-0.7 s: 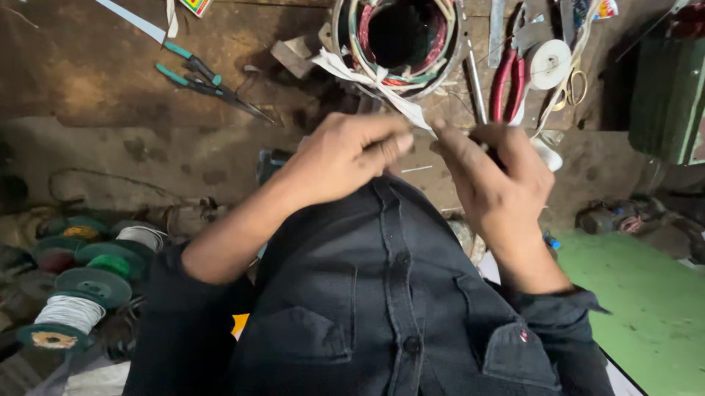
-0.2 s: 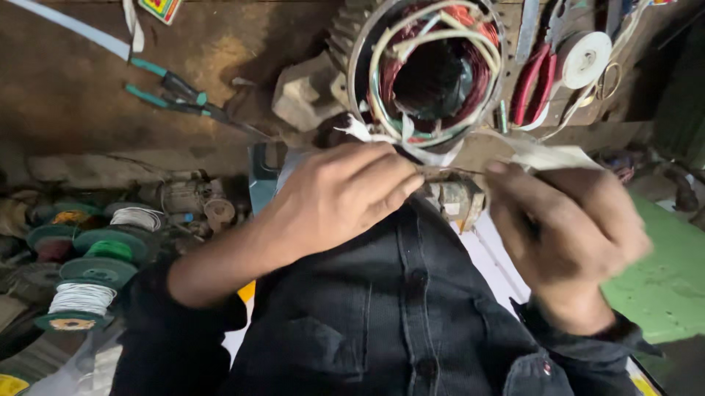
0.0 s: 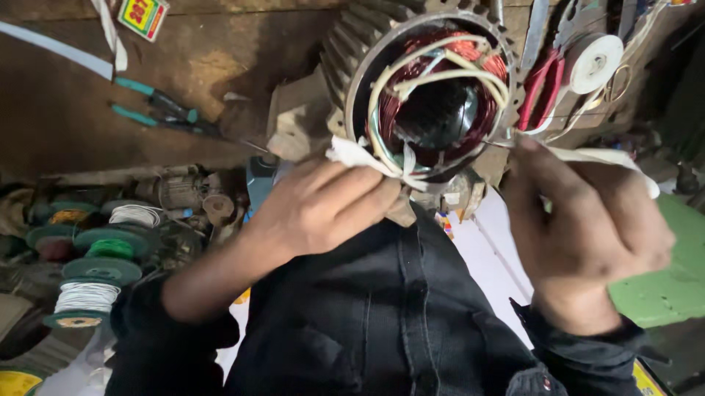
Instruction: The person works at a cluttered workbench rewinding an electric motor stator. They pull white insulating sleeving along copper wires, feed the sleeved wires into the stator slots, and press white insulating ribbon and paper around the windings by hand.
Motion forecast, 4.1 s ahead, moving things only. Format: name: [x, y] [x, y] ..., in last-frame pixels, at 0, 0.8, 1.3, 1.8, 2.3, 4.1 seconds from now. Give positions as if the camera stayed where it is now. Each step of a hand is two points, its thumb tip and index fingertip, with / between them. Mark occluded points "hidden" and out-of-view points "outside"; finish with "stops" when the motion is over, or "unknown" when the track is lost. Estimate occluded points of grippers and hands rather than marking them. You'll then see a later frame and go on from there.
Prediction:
white insulating ribbon: [578, 156] [578, 147] [602, 103] [435, 174] [467, 165] [472, 198]
left hand: [392, 204]/[397, 180] [377, 205]/[394, 182] [378, 207]/[393, 184] [407, 198]/[412, 180] [408, 229]/[399, 219] [380, 18]/[387, 3]
right hand: [524, 156]/[530, 155] [467, 136]/[469, 128] [452, 143]/[448, 117] [438, 128]/[440, 122] [413, 216]/[416, 199] [510, 255]/[520, 248]

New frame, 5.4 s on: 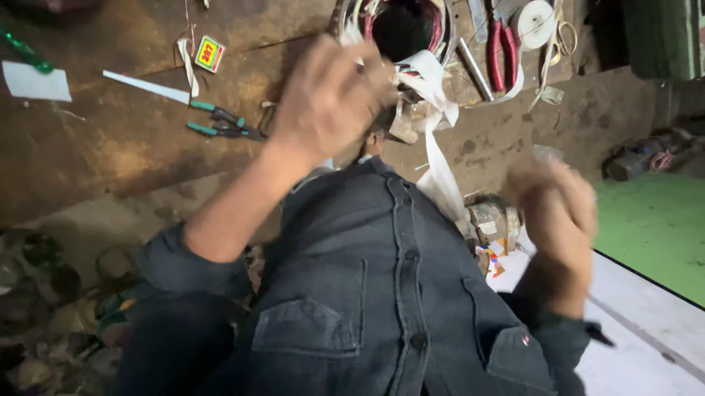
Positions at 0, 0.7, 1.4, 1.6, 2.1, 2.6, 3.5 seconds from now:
white insulating ribbon: [434, 126] [547, 188] [462, 177] [418, 150] [423, 134] [417, 121] [433, 77]
left hand: [383, 102]/[392, 79] [484, 244]/[500, 275] [530, 332]/[559, 337] [498, 286]/[526, 299] [397, 126]/[416, 114] [392, 112]/[415, 88] [404, 77]/[408, 61]
right hand: [532, 185]/[514, 174] [579, 215]/[552, 204] [500, 160]/[500, 167] [415, 152]/[407, 156] [415, 180]/[435, 159] [423, 125]/[421, 102] [474, 87]/[476, 45]

